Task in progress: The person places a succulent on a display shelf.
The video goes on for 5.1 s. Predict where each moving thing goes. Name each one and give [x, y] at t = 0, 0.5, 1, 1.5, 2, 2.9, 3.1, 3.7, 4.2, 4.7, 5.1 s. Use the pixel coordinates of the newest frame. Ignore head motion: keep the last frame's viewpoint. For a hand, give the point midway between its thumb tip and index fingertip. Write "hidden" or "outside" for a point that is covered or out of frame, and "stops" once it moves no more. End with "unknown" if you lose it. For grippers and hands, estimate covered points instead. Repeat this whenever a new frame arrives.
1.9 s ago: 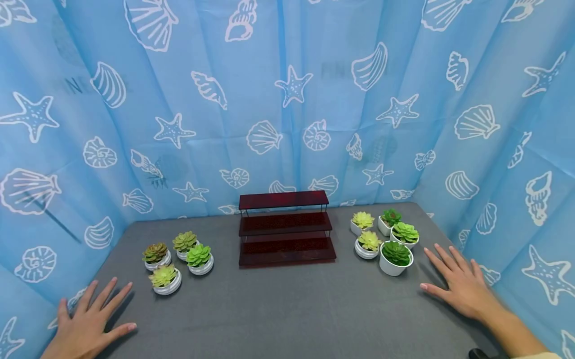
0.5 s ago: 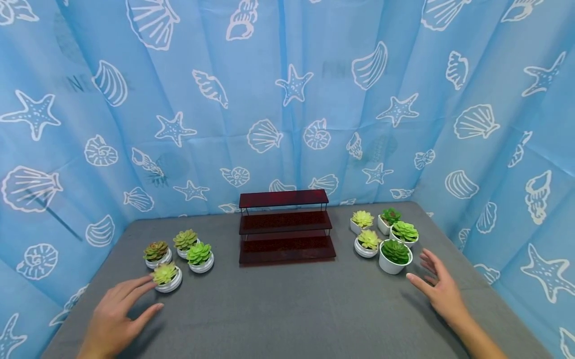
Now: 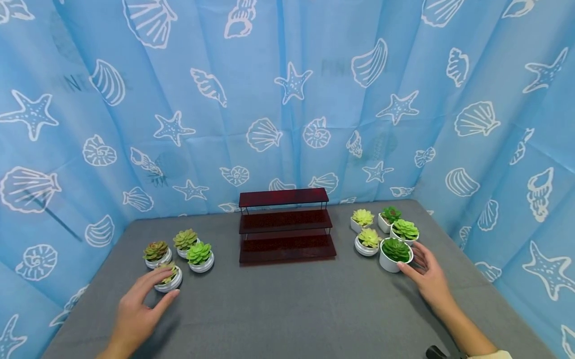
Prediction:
dark green succulent in round white pot: [395, 255] [395, 255] [395, 255] [394, 257] [392, 256] [369, 251] [364, 249] [346, 232] [333, 204] [322, 184] [318, 185]
left hand: [181, 281] [203, 271] [220, 261] [234, 259] [240, 254] [247, 248] stops
right hand: [413, 251] [404, 250] [401, 249] [399, 252] [398, 251] [376, 249] [370, 246] [353, 228] [341, 198] [330, 179] [324, 179]

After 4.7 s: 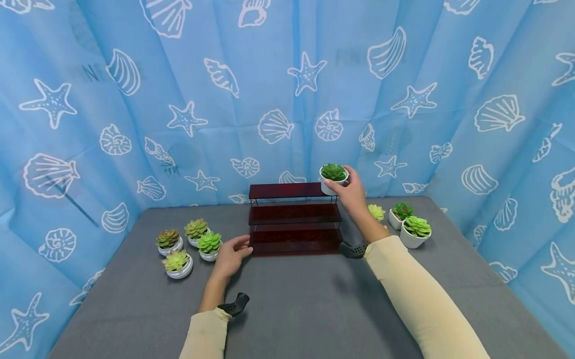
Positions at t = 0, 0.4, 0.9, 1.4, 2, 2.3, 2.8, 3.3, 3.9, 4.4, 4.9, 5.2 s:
right hand: [341, 173] [334, 173] [333, 173] [332, 172] [336, 172] [342, 171] [354, 169] [365, 173] [381, 192] [391, 213] [391, 232] [390, 236]

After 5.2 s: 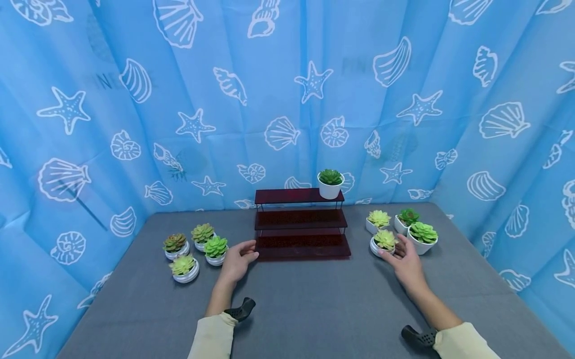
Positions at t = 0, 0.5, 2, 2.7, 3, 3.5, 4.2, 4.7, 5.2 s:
pale green succulent in low round white pot: [383, 243] [383, 244] [364, 238] [343, 219] [335, 216] [321, 214] [311, 213] [306, 212] [304, 211]
right hand: [396, 242] [394, 244] [375, 238] [353, 219] [344, 215] [329, 214] [318, 214] [314, 213] [313, 212]

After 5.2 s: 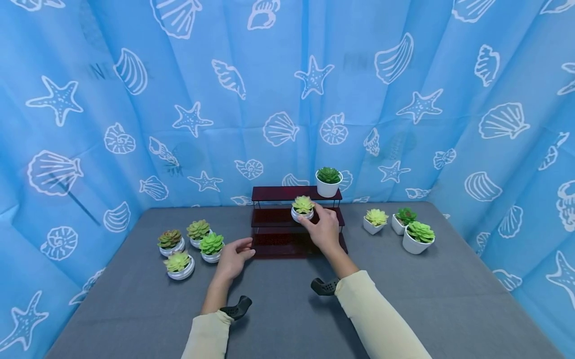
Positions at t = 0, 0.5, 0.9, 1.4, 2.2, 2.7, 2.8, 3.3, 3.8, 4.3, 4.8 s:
right hand: [311, 210] [311, 210] [310, 210] [310, 210] [316, 212] [331, 217] [336, 218] [342, 219] [343, 219] [363, 227] [383, 229]

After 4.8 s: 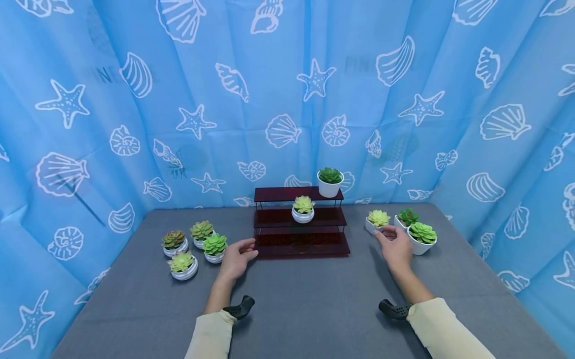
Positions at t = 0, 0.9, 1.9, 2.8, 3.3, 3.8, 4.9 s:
yellow-green succulent in square white pot: [377, 220] [377, 222] [368, 224] [359, 212] [346, 212] [339, 212] [337, 210]
right hand: [386, 230] [390, 225] [381, 227] [369, 216] [357, 213] [352, 211] [351, 210]

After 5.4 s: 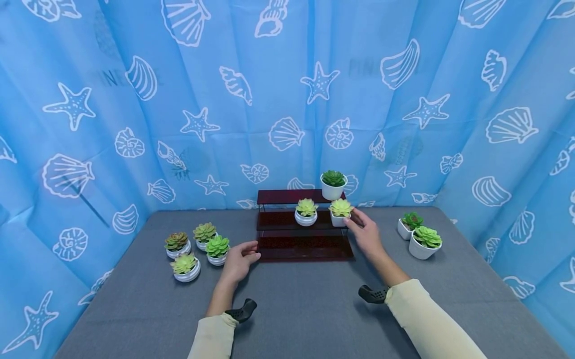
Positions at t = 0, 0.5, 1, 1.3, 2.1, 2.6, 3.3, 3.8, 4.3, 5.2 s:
bright green succulent in round white pot: [425, 241] [425, 241] [425, 241] [425, 241] [425, 241] [428, 244] [428, 244] [424, 247] [412, 251] [377, 261]
right hand: [354, 213] [365, 210] [389, 207] [402, 206] [433, 222] [438, 235] [437, 240] [433, 242] [421, 246] [383, 254]

